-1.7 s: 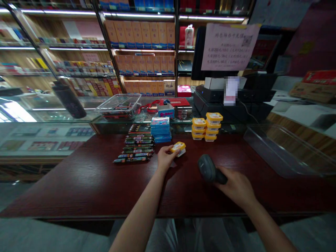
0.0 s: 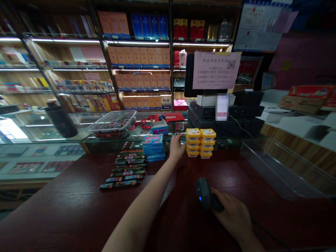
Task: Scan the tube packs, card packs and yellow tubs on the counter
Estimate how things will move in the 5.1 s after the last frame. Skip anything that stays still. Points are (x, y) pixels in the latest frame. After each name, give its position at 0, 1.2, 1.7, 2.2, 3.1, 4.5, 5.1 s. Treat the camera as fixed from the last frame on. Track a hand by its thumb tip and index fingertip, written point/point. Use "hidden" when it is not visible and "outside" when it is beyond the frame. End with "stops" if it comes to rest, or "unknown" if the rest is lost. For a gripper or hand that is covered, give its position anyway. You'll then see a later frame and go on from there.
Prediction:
black handheld barcode scanner: (206, 195) (207, 196) (206, 195) (207, 192) (212, 195) stops
blue and pink card pack: (153, 139) (160, 144) (174, 163) (173, 163) (181, 165) (207, 164) (208, 166)
left hand: (185, 143)/(184, 136) (155, 148)/(159, 145) (172, 167)/(168, 168) (173, 170)/(168, 169) (177, 173)/(178, 172) (202, 172)/(201, 169) (167, 150)/(167, 140)
right hand: (216, 203)/(211, 190) (216, 205)/(212, 192) (216, 204)/(211, 192) (203, 206)/(204, 196) (222, 204)/(218, 191) stops

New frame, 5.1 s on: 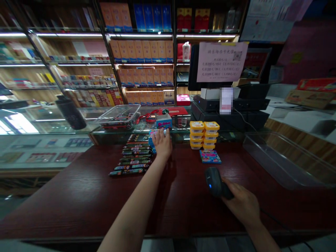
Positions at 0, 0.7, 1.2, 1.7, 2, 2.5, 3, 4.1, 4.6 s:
black handheld barcode scanner: (216, 183) (215, 183) (214, 181) (208, 179) (210, 179) (214, 184) (218, 187) stops
blue and pink card pack: (157, 134) (169, 132) (176, 151) (177, 152) (178, 153) (180, 152) (209, 155) stops
left hand: (171, 141)/(170, 132) (164, 135)/(166, 133) (174, 157)/(171, 158) (175, 159)/(172, 159) (175, 158)/(172, 159) (179, 160)/(176, 159) (201, 162)/(203, 163) (203, 161)/(206, 156) (195, 155)/(198, 151)
right hand: (224, 191)/(221, 179) (223, 192)/(220, 179) (217, 192)/(216, 181) (206, 191)/(207, 185) (206, 191)/(207, 184) (223, 193)/(219, 181) (229, 194)/(224, 182) stops

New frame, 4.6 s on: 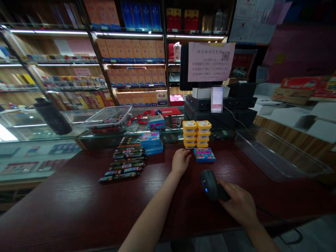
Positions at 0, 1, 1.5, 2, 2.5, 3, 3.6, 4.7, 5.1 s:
black handheld barcode scanner: (212, 185) (211, 187) (210, 182) (205, 182) (206, 182) (215, 185) (216, 184) stops
blue and pink card pack: (150, 136) (160, 132) (173, 152) (173, 153) (173, 153) (176, 153) (201, 152) (205, 150) (205, 150)
left hand: (189, 155)/(191, 151) (157, 137)/(157, 136) (170, 157)/(167, 159) (170, 158)/(167, 159) (171, 158)/(168, 159) (175, 159)/(170, 158) (198, 162)/(200, 163) (200, 159)/(199, 158) (199, 159)/(199, 159)
right hand: (221, 192)/(216, 180) (221, 193)/(215, 181) (215, 194)/(211, 181) (199, 197)/(204, 195) (202, 195)/(202, 189) (228, 193)/(219, 180) (229, 191)/(221, 179) stops

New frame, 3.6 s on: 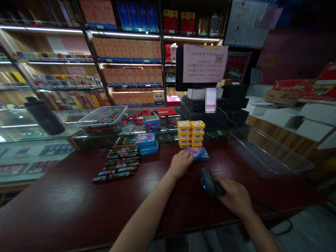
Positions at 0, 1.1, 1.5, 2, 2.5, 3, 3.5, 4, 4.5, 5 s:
black handheld barcode scanner: (209, 183) (210, 182) (210, 182) (211, 182) (211, 183) (210, 183) (210, 183) (201, 179) (200, 180) (205, 191)
blue and pink card pack: (145, 138) (145, 138) (145, 138) (145, 138) (145, 138) (149, 139) (168, 151) (170, 154) stops
left hand: (191, 162)/(193, 162) (194, 158)/(193, 157) (194, 158)/(193, 158) (194, 159)/(193, 159) (162, 146)/(157, 137) (148, 145)/(153, 141) (164, 155)/(163, 156) (168, 159)/(165, 157) stops
right hand: (221, 189)/(214, 177) (220, 188)/(214, 176) (221, 188)/(215, 177) (221, 188)/(214, 177) (221, 189)/(215, 179) (220, 189)/(214, 179) (220, 190)/(214, 179) (198, 189)/(200, 183) (196, 193)/(198, 186) (219, 196)/(208, 181)

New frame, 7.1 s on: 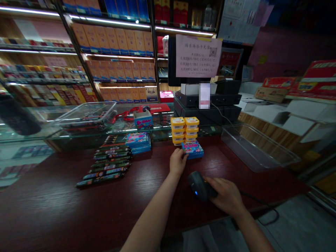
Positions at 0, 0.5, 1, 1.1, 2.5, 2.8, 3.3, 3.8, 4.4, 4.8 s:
black handheld barcode scanner: (201, 187) (201, 188) (201, 189) (201, 189) (193, 180) (193, 180) (198, 184) stops
blue and pink card pack: (138, 138) (138, 138) (138, 138) (138, 140) (161, 153) (161, 153) (161, 152) (170, 151) (193, 147) (188, 146)
left hand: (187, 155)/(186, 156) (168, 151)/(169, 147) (141, 145)/(143, 142) (140, 145)/(143, 144) (162, 160)/(157, 157) (162, 160)/(158, 157) (162, 160)/(158, 157) (166, 157)/(166, 154) (191, 155)/(193, 155) (183, 154)/(182, 148)
right hand: (210, 190)/(203, 179) (213, 192)/(204, 181) (213, 192)/(203, 181) (213, 192)/(204, 181) (190, 194)/(191, 185) (190, 193)/(191, 186) (208, 194)/(200, 181) (212, 193)/(204, 182) stops

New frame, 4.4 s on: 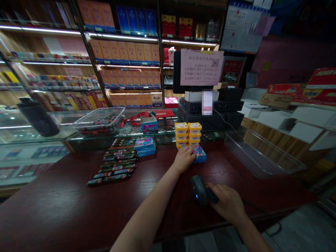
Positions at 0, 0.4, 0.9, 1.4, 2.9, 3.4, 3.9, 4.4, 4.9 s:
black handheld barcode scanner: (202, 190) (202, 190) (202, 190) (203, 192) (203, 191) (195, 182) (196, 181) (196, 183) (200, 188)
blue and pink card pack: (144, 142) (144, 142) (144, 142) (144, 142) (163, 152) (166, 156) stops
left hand: (195, 159)/(197, 159) (187, 157)/(186, 151) (190, 157)/(191, 155) (179, 156)/(181, 153) (164, 158)/(160, 156) (168, 162)/(163, 157) stops
right hand: (214, 196)/(206, 184) (213, 195)/(206, 184) (213, 195)/(207, 184) (214, 196)/(207, 185) (214, 197)/(206, 186) (194, 195)/(194, 184) (193, 192)/(194, 183) (198, 195)/(197, 184) (211, 194)/(204, 183)

